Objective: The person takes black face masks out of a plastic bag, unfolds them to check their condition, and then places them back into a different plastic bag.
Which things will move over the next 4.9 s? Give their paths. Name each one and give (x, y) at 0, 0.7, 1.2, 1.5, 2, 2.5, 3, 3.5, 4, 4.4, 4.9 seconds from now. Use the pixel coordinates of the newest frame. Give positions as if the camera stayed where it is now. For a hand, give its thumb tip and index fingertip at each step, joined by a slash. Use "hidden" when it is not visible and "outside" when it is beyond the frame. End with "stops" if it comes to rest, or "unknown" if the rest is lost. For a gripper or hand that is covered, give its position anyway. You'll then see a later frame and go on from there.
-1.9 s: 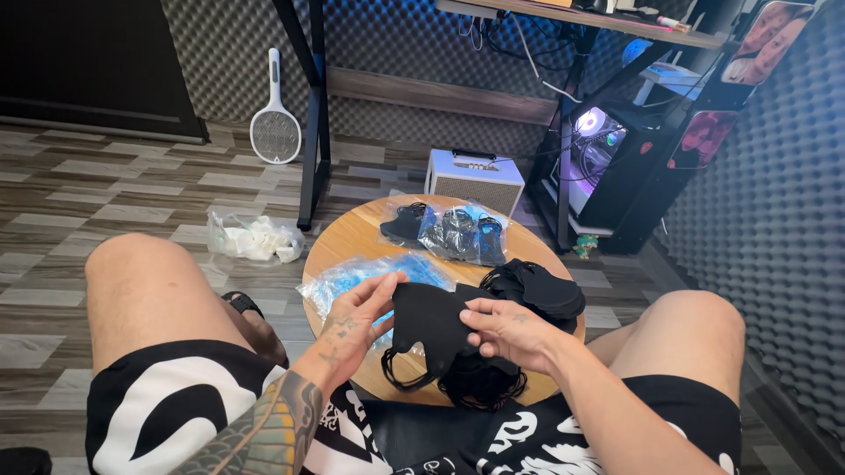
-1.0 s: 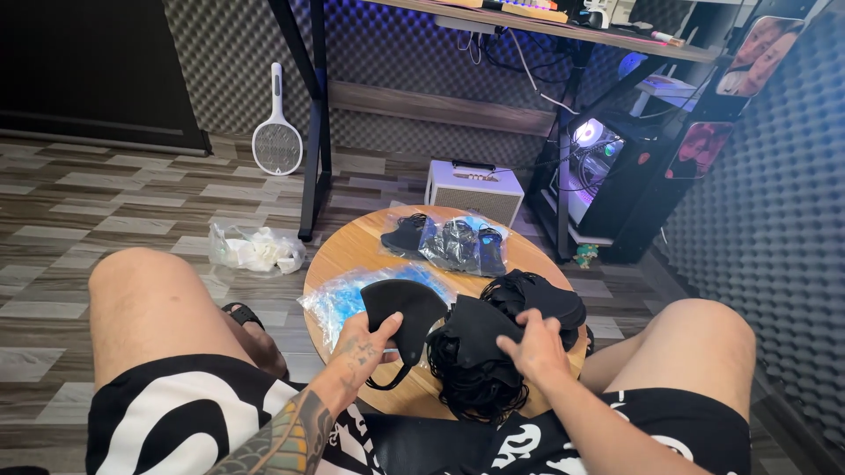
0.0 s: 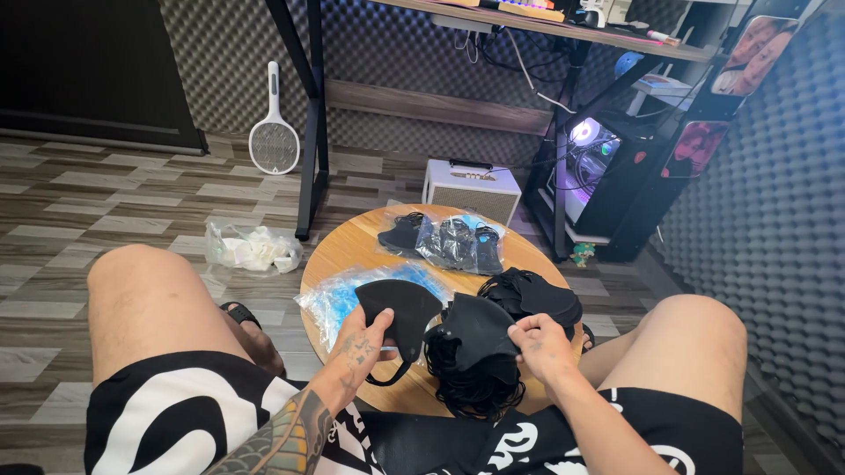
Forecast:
stack of black face masks: (399, 311) (412, 315) (434, 338) (433, 337) (436, 341) (437, 343) (412, 328) (412, 325) (408, 325) (393, 317) (424, 326)
black face mask: (478, 327) (442, 340) (438, 338) hidden hidden hidden hidden hidden hidden hidden hidden
black face mask: hidden hidden hidden hidden hidden hidden (480, 326) (483, 322) (485, 320) (469, 298) (434, 333)
left hand: (394, 306)/(383, 302) (427, 326)/(439, 326) (412, 299)/(419, 312) (415, 322)/(424, 317) (404, 298)/(420, 297) (425, 314)/(438, 330) (399, 317)/(406, 331) (398, 315)/(406, 326) (396, 314)/(404, 324) (378, 307)/(383, 311) (421, 319)/(432, 327)
right hand: (512, 329)/(517, 328) (471, 324)/(479, 334) (469, 329)/(478, 350) (467, 325)/(470, 352) (465, 330)/(484, 355) (468, 324)/(477, 351) (501, 328)/(514, 320) (509, 341)/(520, 338) (520, 322)/(522, 319) (508, 298)/(507, 296) (472, 325)/(467, 321)

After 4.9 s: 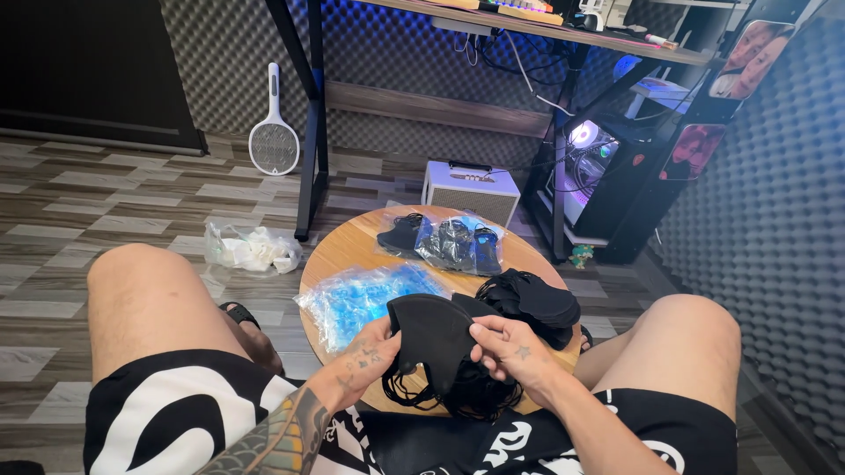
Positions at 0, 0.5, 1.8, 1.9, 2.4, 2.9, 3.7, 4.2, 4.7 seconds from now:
stack of black face masks: (422, 327) (431, 334) (410, 321) (398, 319) (397, 317) (398, 316) (399, 313) (418, 321) (421, 318)
black face mask: hidden hidden (472, 324) (472, 324) (478, 325) (475, 324) (460, 294) (425, 322) hidden
left hand: (419, 320)/(430, 328) (417, 316)/(429, 314) (403, 324)/(405, 330) (394, 319)/(391, 324) (389, 318)/(395, 318) (390, 319)/(396, 319) (398, 313)/(403, 310) (419, 319)/(429, 312) (405, 300)/(418, 299)
right hand: (471, 326)/(466, 322) (467, 322)/(468, 344) (483, 320)/(484, 325) (490, 333)/(501, 322) (495, 347)/(515, 322) (494, 332)/(515, 324) (491, 292)/(487, 283) (454, 310)/(456, 325) (450, 304)/(447, 321)

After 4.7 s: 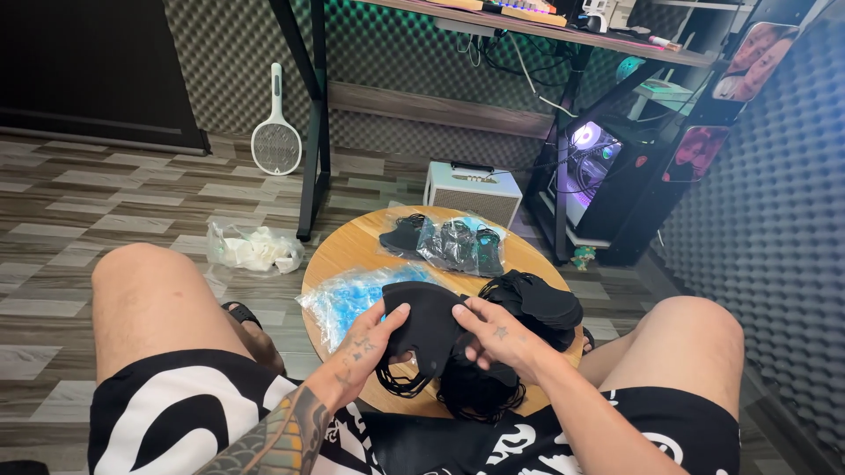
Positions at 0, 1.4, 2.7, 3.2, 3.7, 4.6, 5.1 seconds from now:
stack of black face masks: (424, 321) (419, 315) (407, 313) (430, 334) (435, 337) (442, 336) (447, 335)
black face mask: hidden (482, 329) (481, 302) (438, 339) (437, 340) hidden hidden
left hand: (407, 303)/(421, 302) (405, 312)/(414, 306) (393, 311)/(400, 301) (428, 324)/(436, 318) (422, 316)/(424, 319) (404, 297)/(424, 294) (417, 305)/(414, 302)
right hand: (453, 307)/(450, 323) (493, 338)/(509, 320) (514, 302)/(509, 298) (463, 331)/(471, 326) (461, 332)/(466, 328) (480, 307)/(457, 315) (485, 301)/(483, 330)

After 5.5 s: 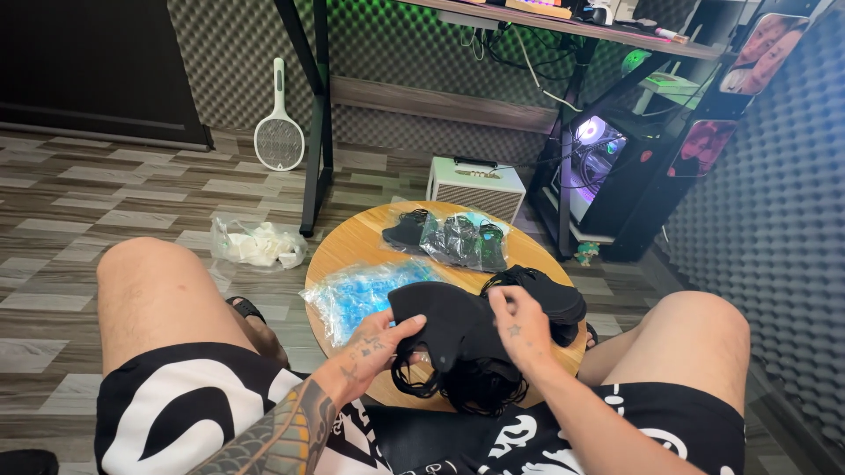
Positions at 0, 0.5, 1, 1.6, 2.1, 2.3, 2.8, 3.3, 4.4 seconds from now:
stack of black face masks: (433, 317) (424, 310) (419, 306) (405, 303) (434, 321) (437, 320) (440, 316) (437, 319) (415, 311)
black face mask: hidden (486, 328) (487, 324) (446, 313) (440, 323) hidden hidden hidden hidden
left hand: (424, 316)/(429, 319) (413, 311)/(421, 310) (410, 307)/(411, 308) (414, 308)/(420, 309) (416, 296)/(438, 310) (421, 296)/(439, 306) (404, 279)/(427, 277) (393, 278)/(411, 276) (406, 310)/(410, 311)
right hand: (496, 293)/(488, 296) (501, 350)/(518, 332) (514, 330)/(515, 325) (478, 292)/(470, 290) (465, 298)/(465, 298) (465, 297)/(464, 302) (468, 286)/(477, 316) (465, 293)/(461, 297) (492, 342)/(513, 329)

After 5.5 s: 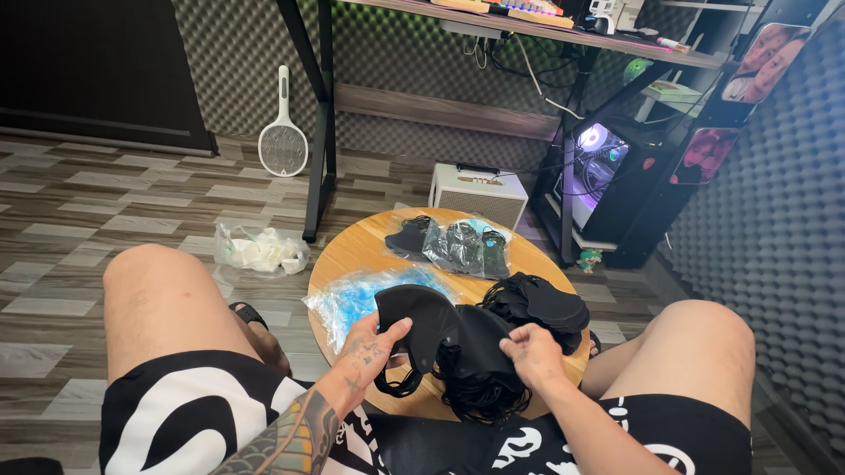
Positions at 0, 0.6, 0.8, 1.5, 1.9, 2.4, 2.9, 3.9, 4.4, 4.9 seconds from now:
stack of black face masks: (417, 319) (399, 313) (430, 332) (438, 335) (438, 335) (446, 331) (445, 333) (445, 336) (432, 323) (424, 327)
black face mask: (482, 336) (448, 320) (436, 333) (439, 335) hidden hidden hidden hidden hidden hidden
left hand: (408, 319)/(414, 315) (415, 319)/(418, 323) (426, 334)/(434, 326) (432, 342)/(443, 328) (429, 318)/(441, 325) (412, 294)/(433, 303) (408, 292)/(424, 292) (437, 318)/(448, 324) (428, 321)/(430, 321) (419, 322)/(422, 322)
right hand: (505, 343)/(510, 342) (480, 303)/(478, 305) (465, 314)/(469, 323) (465, 315)/(468, 314) (467, 313)/(471, 328) (474, 306)/(477, 332) (473, 313)/(458, 325) (478, 305)/(459, 305) (486, 300)/(475, 296) (500, 355)/(525, 337)

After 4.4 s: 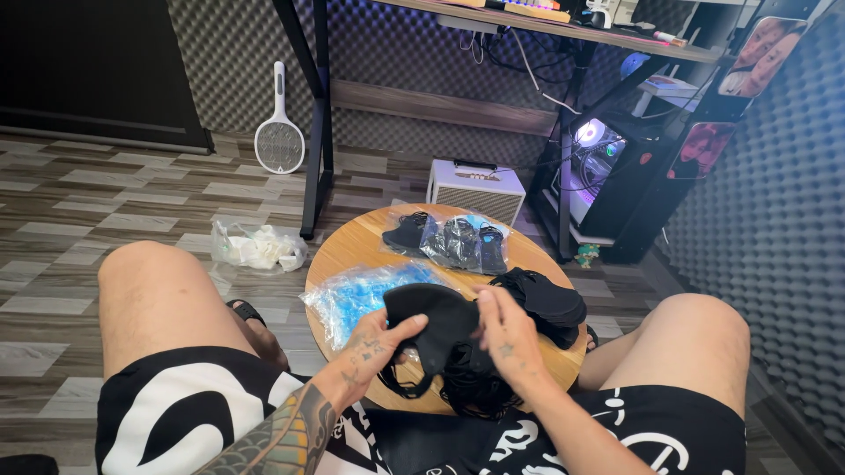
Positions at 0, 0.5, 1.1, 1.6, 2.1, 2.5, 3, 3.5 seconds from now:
stack of black face masks: (428, 319) (420, 323) (416, 319) (399, 308) (431, 320) (429, 318) (437, 315) (474, 325)
black face mask: hidden (485, 332) (485, 330) (436, 312) (434, 320) hidden hidden hidden
left hand: (424, 317)/(426, 317) (415, 318)/(418, 318) (414, 314)/(407, 311) (421, 316)/(414, 320) (400, 282)/(439, 305) (420, 305)/(431, 311) (422, 317)/(426, 319) (353, 338)/(314, 344)
right hand: (482, 295)/(470, 291) (497, 350)/(522, 332) (518, 325)/(517, 319) (475, 291)/(466, 283) (463, 296)/(468, 300) (462, 294)/(468, 301) (449, 309)/(452, 316) (481, 318)/(480, 324)

